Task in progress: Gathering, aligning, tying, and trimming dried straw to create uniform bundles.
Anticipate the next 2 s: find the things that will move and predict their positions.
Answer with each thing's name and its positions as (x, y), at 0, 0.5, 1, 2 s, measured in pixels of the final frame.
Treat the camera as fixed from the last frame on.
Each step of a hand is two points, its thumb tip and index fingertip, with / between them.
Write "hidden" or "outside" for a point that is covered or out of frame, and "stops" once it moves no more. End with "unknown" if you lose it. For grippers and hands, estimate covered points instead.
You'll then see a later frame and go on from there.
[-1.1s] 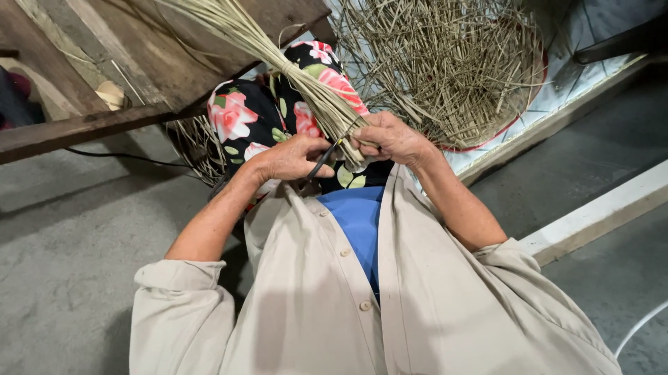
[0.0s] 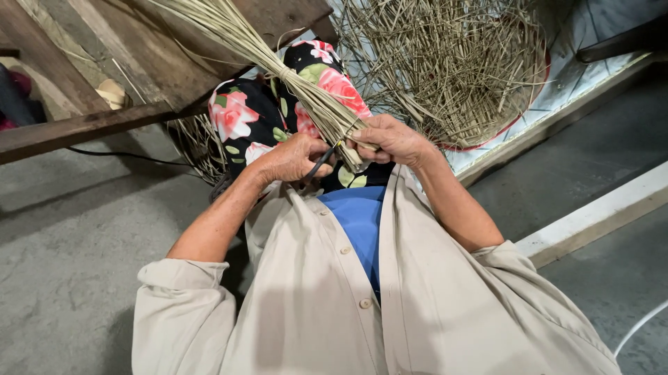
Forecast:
left hand: (330, 174)/(325, 168) (330, 170)/(327, 164) (334, 173)/(328, 165) (315, 184)/(317, 175)
right hand: (353, 133)/(354, 145) (350, 138)/(355, 145) (355, 126)/(356, 139) (351, 129)/(355, 131)

